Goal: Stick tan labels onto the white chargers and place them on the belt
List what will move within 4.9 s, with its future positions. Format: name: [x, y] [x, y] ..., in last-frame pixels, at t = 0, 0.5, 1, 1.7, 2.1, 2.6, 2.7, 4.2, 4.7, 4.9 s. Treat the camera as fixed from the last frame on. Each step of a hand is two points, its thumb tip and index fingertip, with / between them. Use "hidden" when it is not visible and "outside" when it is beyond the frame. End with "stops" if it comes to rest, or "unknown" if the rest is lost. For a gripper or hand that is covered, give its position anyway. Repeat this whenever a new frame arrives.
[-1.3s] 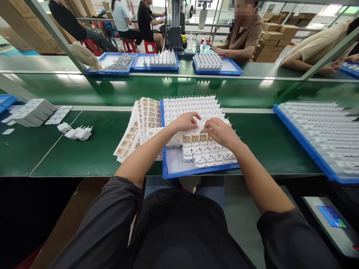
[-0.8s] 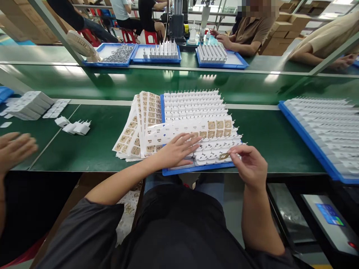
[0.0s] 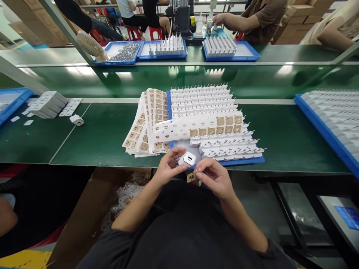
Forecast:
white charger: [188, 158] [188, 162] [187, 162] [186, 162] [184, 160] [184, 162] [185, 162] [110, 145] [86, 127] [88, 129]
tan label: [191, 178] [195, 164] [193, 162] [190, 162] [187, 160] [186, 164] [187, 164] hidden hidden hidden
left hand: [188, 167]/[184, 152] [193, 171]/[191, 155] [192, 171]/[191, 155] [190, 171]/[187, 156] [188, 170]/[182, 155] [188, 171]/[182, 158] [189, 171]/[182, 159] [123, 146]/[112, 137] [95, 122]/[81, 124] [134, 113]/[130, 107]
right hand: [197, 173]/[200, 174] [200, 159]/[203, 159] [199, 157]/[202, 158] [194, 155]/[194, 156] [188, 169]/[190, 155] [189, 166]/[189, 157] [192, 162]/[189, 158] [122, 192]/[121, 188] [164, 196]/[157, 197] [199, 161]/[190, 159]

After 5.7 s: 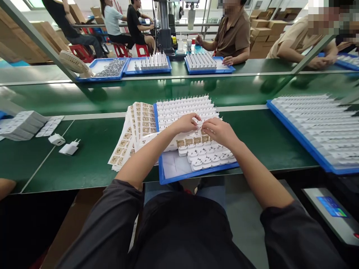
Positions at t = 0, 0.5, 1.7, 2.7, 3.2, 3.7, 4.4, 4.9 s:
white charger: hidden hidden [181, 172] [177, 174] [177, 174] [174, 170] [173, 174] [98, 155]
tan label: [201, 130] [227, 150] [187, 192] [184, 173] [182, 173] [178, 173] [177, 178] [137, 215]
left hand: [197, 129]/[200, 122] [206, 167]/[210, 150] [186, 184]/[185, 159] [183, 183]/[183, 166] [181, 181]/[181, 167] [179, 179]/[173, 170] [180, 182]/[174, 174] [109, 156]/[91, 147]
right hand: [204, 128]/[202, 131] [234, 147]/[235, 146] [190, 185]/[192, 185] [188, 168]/[190, 168] [184, 169]/[186, 168] [180, 172]/[178, 166] [180, 169]/[177, 168] [133, 211]/[132, 212]

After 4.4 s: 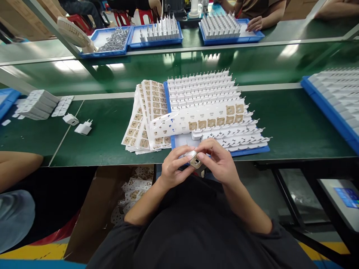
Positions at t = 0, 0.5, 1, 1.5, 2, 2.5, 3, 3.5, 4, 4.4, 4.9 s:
white charger: [194, 158] [112, 136] [99, 127] [96, 129] [96, 129] [96, 129] [96, 129] [96, 129] hidden hidden hidden
tan label: [196, 162] [151, 191] hidden hidden hidden hidden hidden hidden hidden hidden hidden
tan label: hidden hidden hidden hidden hidden [211, 120] [232, 144] [202, 167] [203, 161] [198, 157] [196, 157]
left hand: [197, 166]/[193, 158] [122, 137]/[104, 127] [105, 130]/[96, 126] [184, 122]/[181, 109] [187, 120]/[189, 109] [184, 117]/[188, 106] [207, 146]/[210, 143] [192, 156]/[190, 144] [198, 166]/[197, 146] [199, 166]/[198, 148] [199, 165]/[199, 148]
right hand: [198, 153]/[195, 151] [148, 188]/[147, 188] [144, 187]/[141, 188] [190, 128]/[184, 126] [192, 120]/[191, 123] [217, 122]/[216, 121] [239, 144]/[240, 142] [207, 161]/[208, 161] [206, 153]/[207, 154] [203, 151]/[204, 152] [203, 151]/[203, 153]

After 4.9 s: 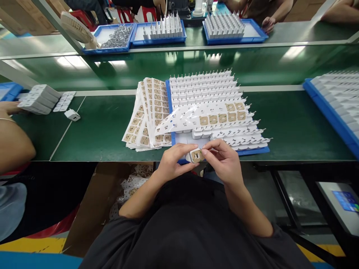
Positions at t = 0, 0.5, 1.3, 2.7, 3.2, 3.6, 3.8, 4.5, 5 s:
white charger: [194, 155] [193, 155] [191, 154] [190, 153] [113, 131] [90, 126] stops
left hand: [198, 164]/[200, 147] [198, 163]/[200, 146] [197, 161]/[197, 146] [195, 159]/[191, 148] [117, 133]/[103, 131] [100, 127]/[88, 128] [98, 124]/[86, 121] [194, 123]/[198, 115] [199, 133]/[205, 122]
right hand: [203, 149]/[204, 151] [202, 149]/[203, 151] [197, 149]/[197, 150] [195, 149]/[193, 149] [139, 181]/[139, 183] [148, 186]/[143, 188] [158, 195]/[150, 194] [203, 118]/[200, 119] [235, 126]/[236, 126]

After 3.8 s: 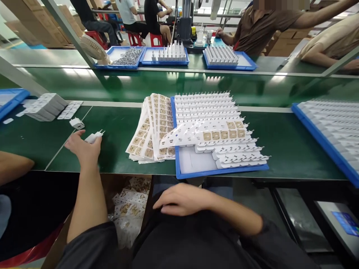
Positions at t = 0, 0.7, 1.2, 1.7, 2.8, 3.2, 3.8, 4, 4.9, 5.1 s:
white charger: hidden hidden hidden [207, 153] [208, 164] [207, 165] [207, 164] stops
tan label: hidden hidden [230, 144] [208, 174] [207, 166] [206, 166] [206, 165] [206, 164] [203, 164] [202, 163]
left hand: [103, 134]/[91, 131] [198, 138]/[201, 130] [202, 147]/[208, 137] [200, 158]/[195, 151] [202, 172]/[204, 158] [201, 172]/[205, 158] [201, 171]/[205, 157] [201, 171]/[205, 157] [200, 170]/[204, 157] [199, 169]/[203, 157]
right hand: [161, 212]/[152, 211] [206, 133]/[203, 134] [238, 143]/[238, 143] [214, 171]/[215, 172] [212, 162]/[214, 163] [212, 163]/[213, 163] [212, 161]/[213, 162] [211, 161]/[213, 162] [208, 160]/[210, 161] [206, 160]/[207, 157]

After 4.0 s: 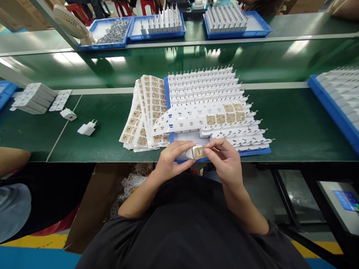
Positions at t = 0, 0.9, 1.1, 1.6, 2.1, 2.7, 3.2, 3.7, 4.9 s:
white charger: [193, 152] [193, 151] [193, 150] [194, 151] [193, 152] [179, 150] [93, 132] [80, 128] [67, 124]
tan label: [199, 152] [196, 151] [195, 151] [194, 154] [195, 157] [186, 154] hidden hidden hidden
left hand: [195, 159]/[198, 144] [194, 158]/[197, 144] [193, 156]/[196, 144] [194, 159]/[189, 149] [192, 158]/[194, 155] [184, 157]/[177, 145] [114, 133]/[105, 126] [95, 130]/[81, 132] [200, 120]/[202, 111]
right hand: [205, 148]/[207, 149] [201, 147]/[203, 148] [199, 147]/[201, 144] [195, 153]/[194, 146] [196, 151]/[195, 150] [189, 155]/[186, 157] [132, 182]/[133, 179] [157, 183]/[151, 183] [232, 117]/[230, 116]

